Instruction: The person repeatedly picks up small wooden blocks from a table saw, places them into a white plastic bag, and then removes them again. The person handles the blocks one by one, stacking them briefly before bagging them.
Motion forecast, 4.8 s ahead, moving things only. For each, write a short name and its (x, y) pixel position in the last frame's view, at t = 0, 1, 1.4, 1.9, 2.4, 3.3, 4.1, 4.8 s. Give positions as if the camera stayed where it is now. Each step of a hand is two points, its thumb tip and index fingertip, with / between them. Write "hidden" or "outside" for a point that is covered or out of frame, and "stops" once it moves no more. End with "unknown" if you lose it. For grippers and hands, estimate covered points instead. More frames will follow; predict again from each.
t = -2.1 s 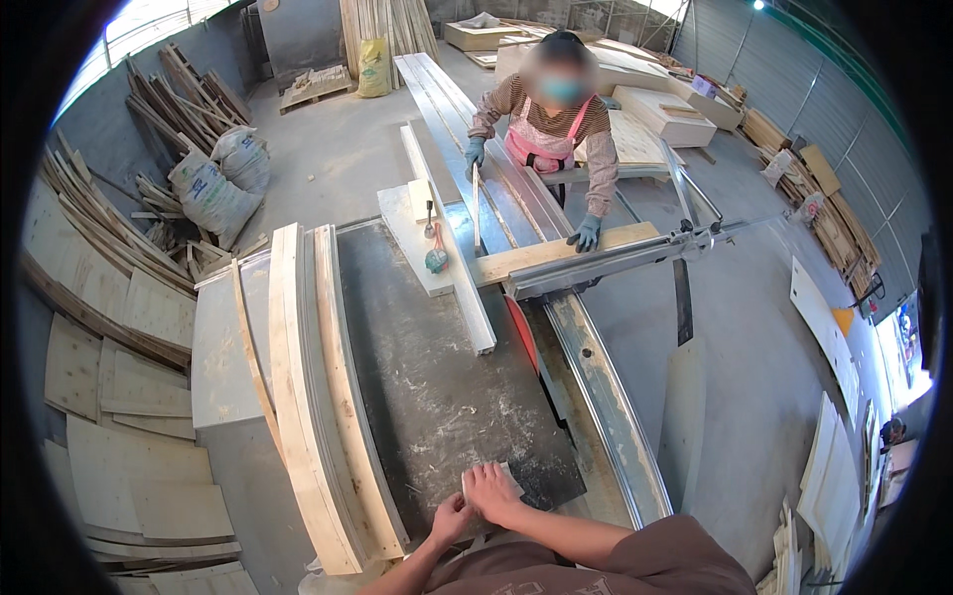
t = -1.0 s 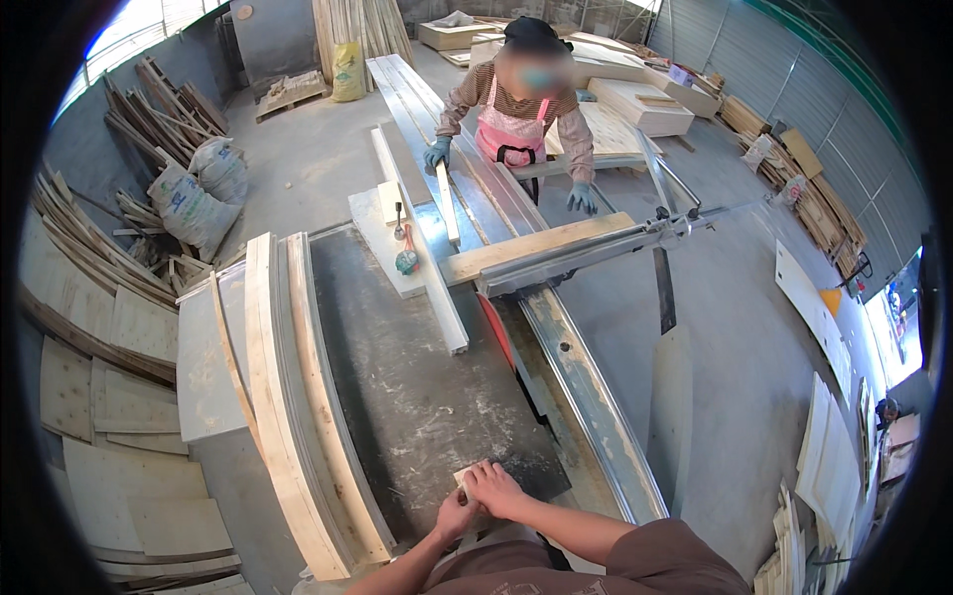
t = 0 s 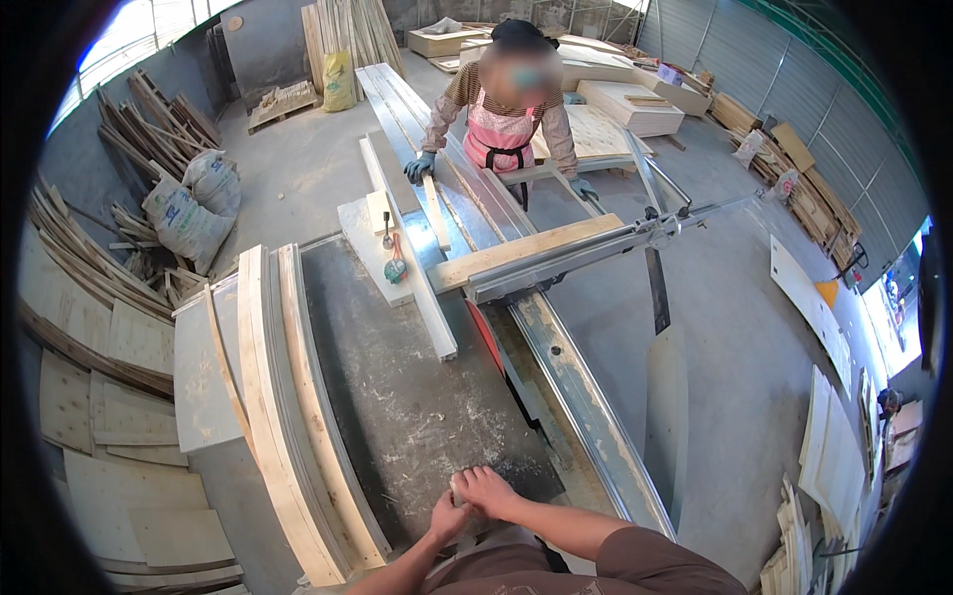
stack of small wooden blocks: (463, 489) (466, 488) (452, 492) (456, 488) (446, 487) (449, 509) (441, 498) (441, 498)
left hand: (471, 505)/(459, 494) (475, 506)/(456, 490) (451, 509)/(436, 484) (448, 505)/(438, 487) (438, 504)/(430, 474) (445, 513)/(439, 485) (437, 505)/(430, 510) (437, 506)/(429, 509)
right hand: (477, 501)/(462, 476) (466, 507)/(482, 482) (466, 507)/(465, 471) (548, 468)/(566, 448) (816, 517)/(820, 543) (462, 516)/(458, 477) (454, 498)/(446, 479) (455, 499)/(447, 481)

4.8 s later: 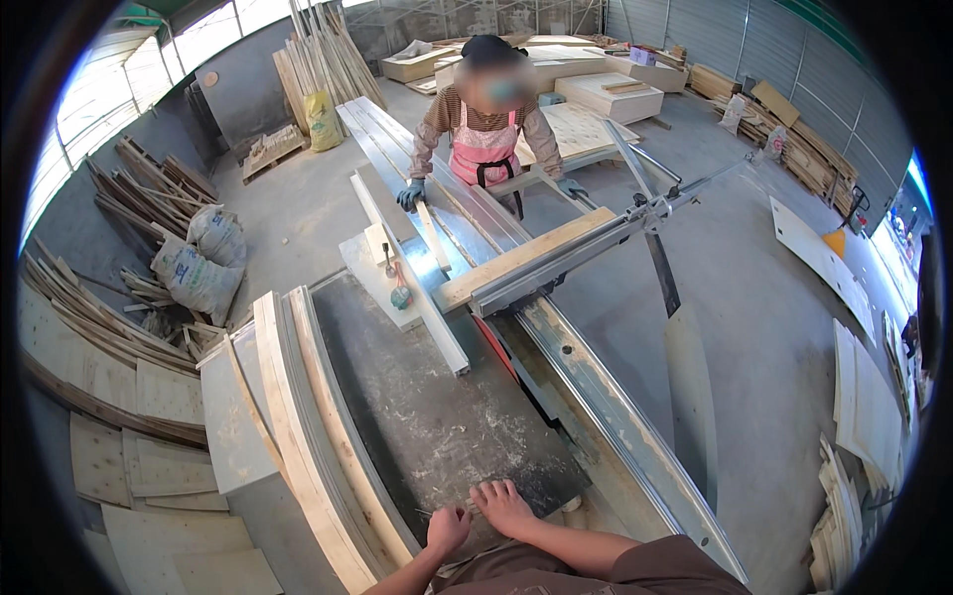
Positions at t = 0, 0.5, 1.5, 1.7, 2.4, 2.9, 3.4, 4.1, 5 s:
right hand: (486, 505)/(476, 488) (486, 506)/(474, 488) (485, 505)/(475, 488) (485, 505)/(475, 488) (484, 512)/(473, 488) (477, 504)/(493, 478) stops

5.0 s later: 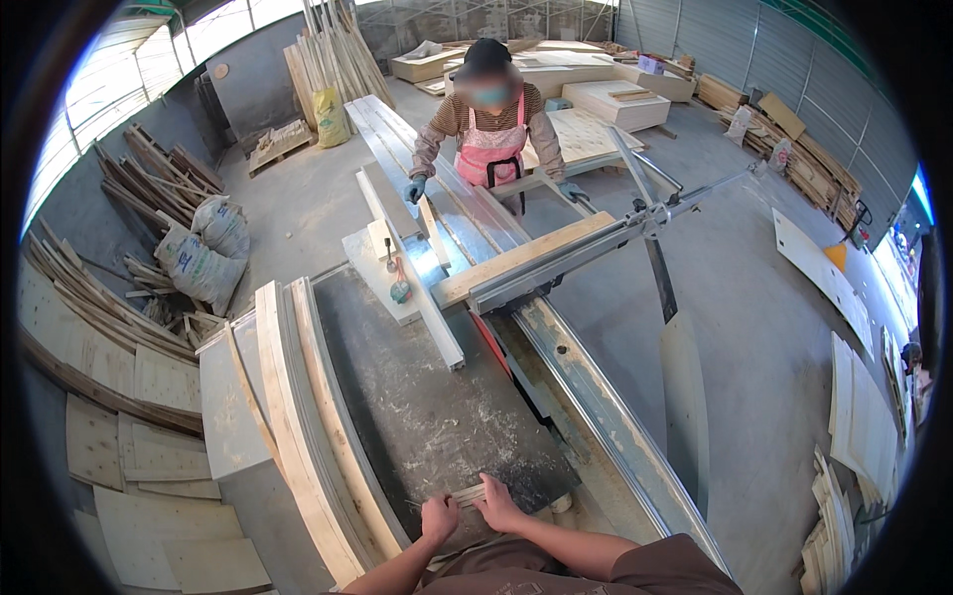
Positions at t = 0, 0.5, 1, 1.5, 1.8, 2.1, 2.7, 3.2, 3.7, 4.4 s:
left hand: (454, 500)/(451, 500) (464, 509)/(463, 508) (472, 512)/(465, 505) (475, 513)/(460, 491) (474, 510)/(462, 493) (473, 512)/(463, 496) (473, 514)/(460, 492) (470, 513)/(462, 492) (468, 512)/(462, 493) (460, 511)/(447, 496)
right hand: (472, 502)/(483, 473) (474, 502)/(484, 474) (473, 508)/(482, 475) (491, 505)/(489, 478) (490, 506)/(497, 487) (491, 506)/(495, 485) (488, 509)/(495, 491) (491, 506)/(493, 481) (489, 504)/(492, 481) (474, 502)/(488, 490)

